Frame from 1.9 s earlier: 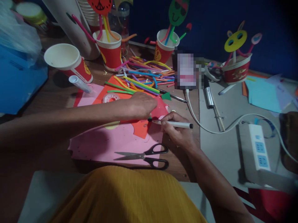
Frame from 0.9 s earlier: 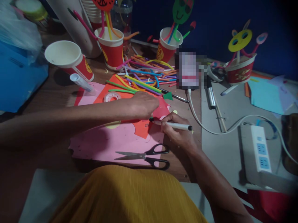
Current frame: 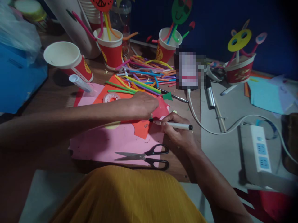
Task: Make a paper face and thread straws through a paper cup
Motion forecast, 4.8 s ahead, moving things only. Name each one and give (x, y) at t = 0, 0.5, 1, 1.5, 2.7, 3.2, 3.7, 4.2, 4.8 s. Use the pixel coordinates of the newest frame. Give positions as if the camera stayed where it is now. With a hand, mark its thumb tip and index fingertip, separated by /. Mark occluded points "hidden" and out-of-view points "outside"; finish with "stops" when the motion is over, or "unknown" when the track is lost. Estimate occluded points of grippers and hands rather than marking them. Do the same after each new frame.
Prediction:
white marker pen: (173, 125) (182, 120) (191, 114) (183, 107) (173, 113) (167, 118) (165, 119) (165, 120) (159, 120)
left hand: (151, 115)/(149, 112) (152, 114)/(148, 114) (147, 103)/(143, 109) (127, 101)/(132, 103) (131, 126)/(137, 124) (133, 125)/(138, 122) stops

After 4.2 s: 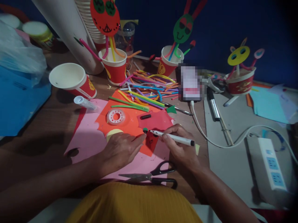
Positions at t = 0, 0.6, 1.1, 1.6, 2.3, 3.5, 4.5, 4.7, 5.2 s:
white marker pen: (172, 138) (167, 138) (163, 144) (163, 144) (162, 144) (164, 143) stops
right hand: (164, 135)/(164, 136) (159, 135)/(159, 137) (156, 141)/(156, 140) (155, 141)/(154, 141) (154, 140)/(154, 139) (155, 140)/(156, 138) stops

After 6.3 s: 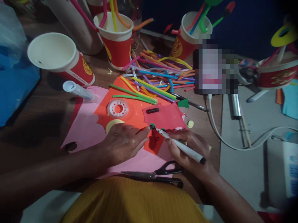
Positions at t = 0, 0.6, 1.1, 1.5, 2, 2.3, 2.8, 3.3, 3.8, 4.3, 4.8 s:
white marker pen: (180, 146) (180, 145) (178, 143) (176, 143) (176, 143) (180, 144) (193, 140) (198, 137) (208, 135) (204, 125) (198, 121)
left hand: (146, 135)/(148, 130) (146, 136)/(148, 130) (146, 136)/(148, 130) (146, 136)/(148, 130) (146, 136)/(148, 130) (146, 136)/(148, 130) (145, 137)/(148, 129) (142, 132)/(140, 130) (139, 131)/(136, 131) (137, 133)/(130, 144) (133, 135)/(128, 141)
right hand: (169, 140)/(171, 139) (168, 140)/(170, 140) (168, 140)/(169, 139) (165, 140)/(166, 138) (165, 140)/(166, 138) (168, 139)/(171, 140) (181, 139)/(181, 128) (188, 135)/(187, 127) (198, 134)/(196, 128) (185, 137)/(201, 117) (193, 128)/(205, 115)

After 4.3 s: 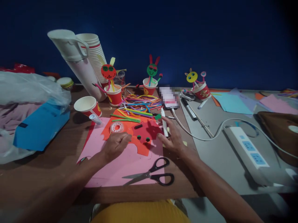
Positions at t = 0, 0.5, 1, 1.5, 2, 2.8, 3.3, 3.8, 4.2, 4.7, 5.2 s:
white marker pen: (164, 123) (163, 123) (161, 122) (147, 141) (115, 135) (124, 137) (124, 138) (126, 139) stops
black marker cap: (138, 126) (138, 126) (138, 126) (138, 126) (139, 125) (141, 122) (141, 126) (139, 130) (138, 133) (137, 135) (135, 136)
left hand: (129, 136)/(127, 147) (127, 136)/(125, 144) (130, 139)/(127, 147) (138, 148)/(140, 140) (117, 127)/(123, 128) (129, 135)/(127, 141) (129, 137)/(127, 143) (131, 138)/(129, 144) (132, 140)/(130, 145) stops
right hand: (159, 133)/(161, 119) (162, 127)/(165, 118) (162, 128)/(160, 122) (149, 149)/(147, 143) (137, 127)/(137, 128) (142, 125)/(139, 121) (142, 127)/(139, 125) (141, 129)/(138, 130) (140, 132)/(139, 134) (137, 132)/(139, 138) (134, 133)/(138, 140)

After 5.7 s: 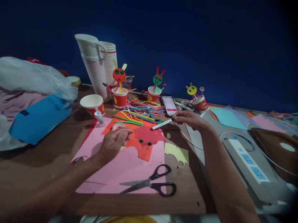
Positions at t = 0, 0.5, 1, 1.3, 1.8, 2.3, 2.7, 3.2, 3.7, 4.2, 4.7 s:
white marker pen: (162, 125) (170, 130) (168, 126) stops
black marker cap: (174, 120) (176, 122) (179, 125) stops
small green paper eye with black markings: (141, 141) (141, 141) (141, 141) (141, 141) (141, 142) (141, 142) (141, 142) (141, 140) (138, 144) (136, 144) (135, 144)
left hand: (126, 131)/(131, 134) (135, 142)/(135, 148) (136, 146)/(136, 148) (136, 149)/(137, 151) (135, 149)/(137, 152) (136, 149)/(138, 151) (135, 149)/(138, 151) (135, 138)/(134, 144) (136, 142)/(135, 145) (135, 142)/(133, 144) (134, 141)/(133, 144)
right hand: (174, 118)/(173, 120) (163, 121)/(159, 122) (145, 137)/(143, 139) (143, 142)/(141, 139) (144, 144)/(141, 140) (144, 143)/(142, 140) (144, 143)/(142, 141) (145, 142)/(143, 140) (140, 146)/(137, 144) (143, 137)/(141, 137) (137, 140)/(140, 145)

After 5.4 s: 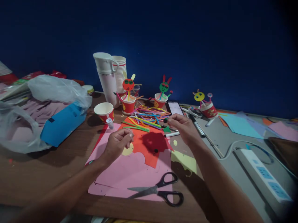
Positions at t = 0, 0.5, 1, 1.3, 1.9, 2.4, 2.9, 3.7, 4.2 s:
small green paper eye with black markings: (165, 121) (164, 122) (161, 125) (160, 126) (160, 127) (160, 128) (158, 129) (155, 128) (156, 132)
pale yellow paper circle: (128, 149) (128, 149) (128, 149) (128, 150) (128, 153) (146, 165) (147, 158) (145, 156) (145, 156)
left hand: (133, 135)/(131, 140) (126, 131)/(120, 141) (125, 145)/(124, 142) (126, 145)/(123, 143) (125, 149)/(120, 152) (146, 159)/(144, 152) (146, 155)/(149, 152) (149, 141)/(150, 144) (150, 130)/(151, 137)
right hand: (168, 120)/(168, 123) (166, 121)/(167, 126) (163, 124)/(165, 128) (162, 125)/(165, 129) (163, 127)/(165, 130) (163, 127)/(164, 131) (161, 128)/(163, 132) (158, 127)/(159, 132) (161, 132)/(158, 132)

